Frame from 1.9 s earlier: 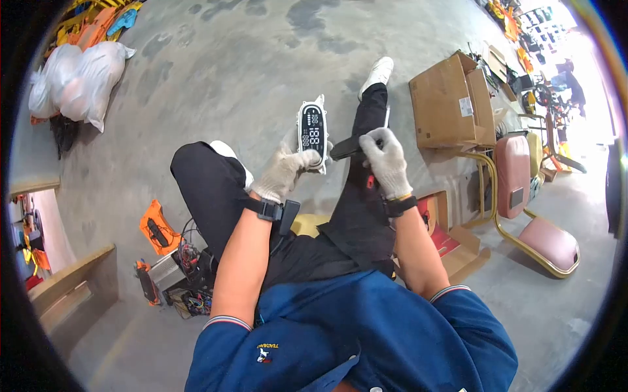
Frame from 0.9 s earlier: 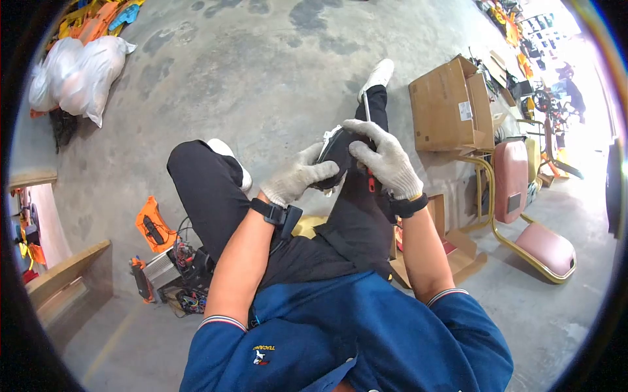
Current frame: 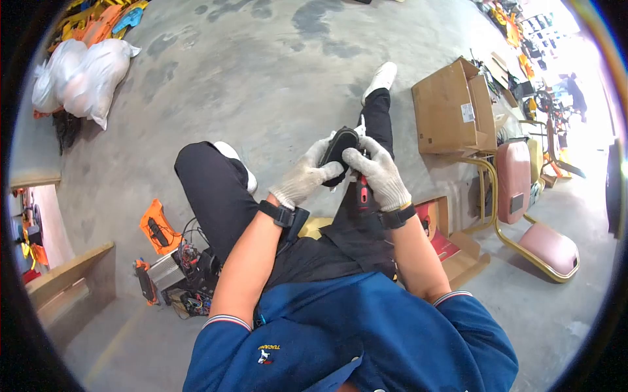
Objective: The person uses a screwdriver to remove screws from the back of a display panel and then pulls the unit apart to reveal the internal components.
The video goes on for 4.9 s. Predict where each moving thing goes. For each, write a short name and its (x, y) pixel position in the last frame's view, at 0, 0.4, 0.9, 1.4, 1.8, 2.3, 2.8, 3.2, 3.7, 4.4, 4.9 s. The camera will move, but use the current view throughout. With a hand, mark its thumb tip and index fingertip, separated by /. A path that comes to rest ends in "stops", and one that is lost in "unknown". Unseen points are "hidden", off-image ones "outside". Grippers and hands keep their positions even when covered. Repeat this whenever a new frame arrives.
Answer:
white-framed display panel: (337, 155) (338, 160) (321, 152) (271, 135) (242, 120) (257, 115) (260, 115) (259, 112) (266, 123) (285, 142) (283, 141)
black oval display cover: (339, 155) (341, 159) (324, 154) (269, 133) (241, 119) (255, 114) (259, 115) (258, 112) (266, 123) (285, 141) (283, 140)
red and black screwdriver: (363, 174) (366, 174) (354, 169) (346, 157) (331, 166) (328, 172) (325, 174) (326, 168) (332, 143) (340, 170) (336, 172)
left hand: (343, 166)/(342, 145) (343, 172)/(340, 145) (331, 165)/(333, 128) (273, 142)/(280, 125) (244, 117)/(243, 106) (255, 120)/(263, 109) (259, 118)/(265, 111) (258, 112)/(265, 109) (272, 122)/(278, 116) (292, 143)/(298, 132) (292, 143)/(297, 136)
right hand: (346, 151)/(344, 147) (347, 159)/(349, 155) (336, 149)/(338, 132) (336, 148)/(336, 145) (322, 158)/(323, 162) (324, 170)/(323, 173) (321, 171)/(323, 172) (322, 168)/(324, 171) (338, 145)/(334, 142) (351, 179)/(343, 166) (347, 180)/(340, 167)

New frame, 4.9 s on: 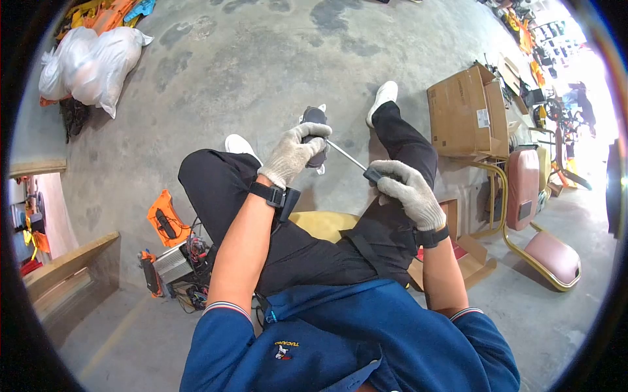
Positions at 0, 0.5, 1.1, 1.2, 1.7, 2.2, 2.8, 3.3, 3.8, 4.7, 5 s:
white-framed display panel: (314, 139) (311, 137) (308, 135) (309, 135) (305, 135) (303, 134) (304, 130) (304, 128) (309, 129) stops
black oval display cover: (314, 138) (311, 136) (308, 134) (309, 134) (305, 134) (304, 133) (304, 129) (305, 128) (312, 131) stops
red and black screwdriver: (370, 173) (368, 173) (364, 170) (364, 170) (366, 161) (369, 147) (390, 138) (387, 127) (380, 123) (372, 120) (371, 121)
left hand: (323, 141)/(329, 134) (321, 141)/(326, 137) (318, 139)/(322, 135) (318, 139)/(322, 135) (314, 139)/(318, 136) (314, 137)/(317, 135) (308, 133)/(306, 104) (306, 126)/(305, 107) (316, 130)/(308, 111) (321, 132)/(313, 112) (322, 134)/(314, 114)
right hand: (382, 182)/(372, 169) (380, 183)/(369, 171) (377, 180)/(366, 167) (377, 181)/(367, 167) (389, 171)/(384, 152) (393, 154)/(402, 139) (414, 150)/(423, 135) (411, 147)/(423, 129) (402, 140)/(416, 123) (395, 139)/(409, 120) (394, 142)/(407, 121)

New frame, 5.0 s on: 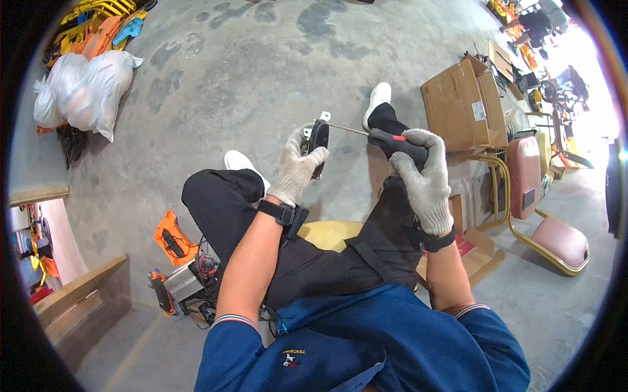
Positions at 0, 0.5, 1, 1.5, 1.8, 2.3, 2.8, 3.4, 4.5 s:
right hand: (399, 156)/(409, 135) (397, 157)/(408, 138) (398, 162)/(413, 138) (397, 164)/(407, 148) (400, 157)/(405, 148) (399, 160)/(410, 143) (400, 161)/(407, 147) (399, 161)/(405, 149) (400, 158)/(402, 151)

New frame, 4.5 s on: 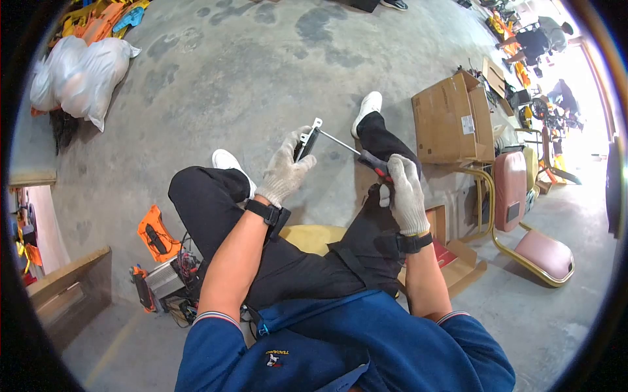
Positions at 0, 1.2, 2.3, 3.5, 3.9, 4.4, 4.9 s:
white-framed display panel: (306, 145) (306, 145) (273, 139) (276, 145) (277, 145) (280, 151) (285, 154)
black oval display cover: (309, 146) (309, 146) (273, 138) (275, 145) (277, 145) (280, 150) (284, 153)
red and black screwdriver: (362, 157) (361, 155) (345, 155) (325, 164) (328, 156) (336, 149) (341, 170)
left hand: (312, 159)/(306, 131) (311, 159)/(305, 131) (277, 135)/(276, 125) (282, 147)/(279, 137) (284, 145)/(289, 146) (286, 152)/(290, 143) (289, 154)/(295, 147)
right hand: (386, 167)/(389, 159) (388, 164)/(391, 157) (357, 155)/(359, 153) (323, 160)/(331, 162) (330, 155)/(337, 155) (355, 159)/(354, 147) (360, 182)/(359, 168)

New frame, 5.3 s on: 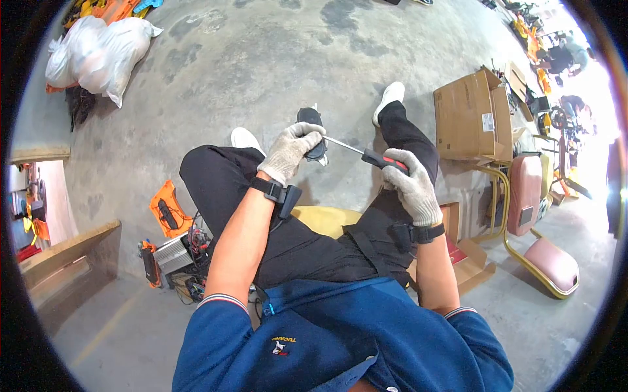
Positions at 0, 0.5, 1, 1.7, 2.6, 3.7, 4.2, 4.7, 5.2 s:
white-framed display panel: (312, 134) (313, 134) (313, 133) (314, 134) (314, 134) (314, 131) (295, 118) (294, 110) (304, 112)
black oval display cover: (312, 133) (313, 133) (312, 132) (313, 133) (314, 133) (313, 130) (293, 118) (291, 111) (304, 112)
red and black screwdriver: (368, 156) (373, 155) (373, 155) (381, 146) (377, 152) (389, 146) (393, 143) (396, 141) (388, 143)
left hand: (318, 136)/(323, 132) (319, 134)/(324, 133) (320, 135)/(325, 135) (324, 138)/(327, 137) (324, 139)/(326, 138) (314, 132)/(306, 111) (288, 108)/(301, 108) (283, 106)/(303, 99) (280, 101)/(310, 99)
right hand: (387, 170)/(386, 156) (392, 171)/(392, 156) (393, 171)/(394, 154) (405, 164)/(408, 147) (403, 166)/(405, 150) (410, 164)/(412, 148) (416, 160)/(416, 145) (421, 160)/(419, 143) (414, 161)/(413, 144)

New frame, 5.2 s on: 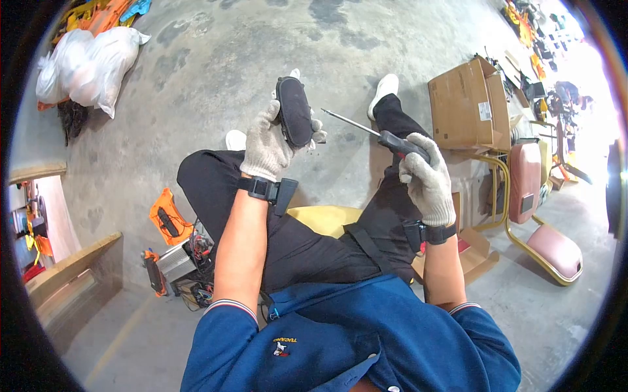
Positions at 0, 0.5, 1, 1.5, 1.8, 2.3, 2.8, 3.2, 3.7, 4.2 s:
white-framed display panel: (294, 112) (309, 118) (311, 122) (315, 123) (315, 123) (317, 126) stops
black oval display cover: (294, 112) (312, 119) (315, 123) (318, 125) (318, 125) (321, 127) stops
left hand: (270, 102)/(301, 98) (298, 113)/(311, 104) (305, 117)/(311, 107) (309, 120)/(314, 108) (311, 121)/(317, 109) (316, 125)/(321, 111) (319, 130)/(321, 116) stops

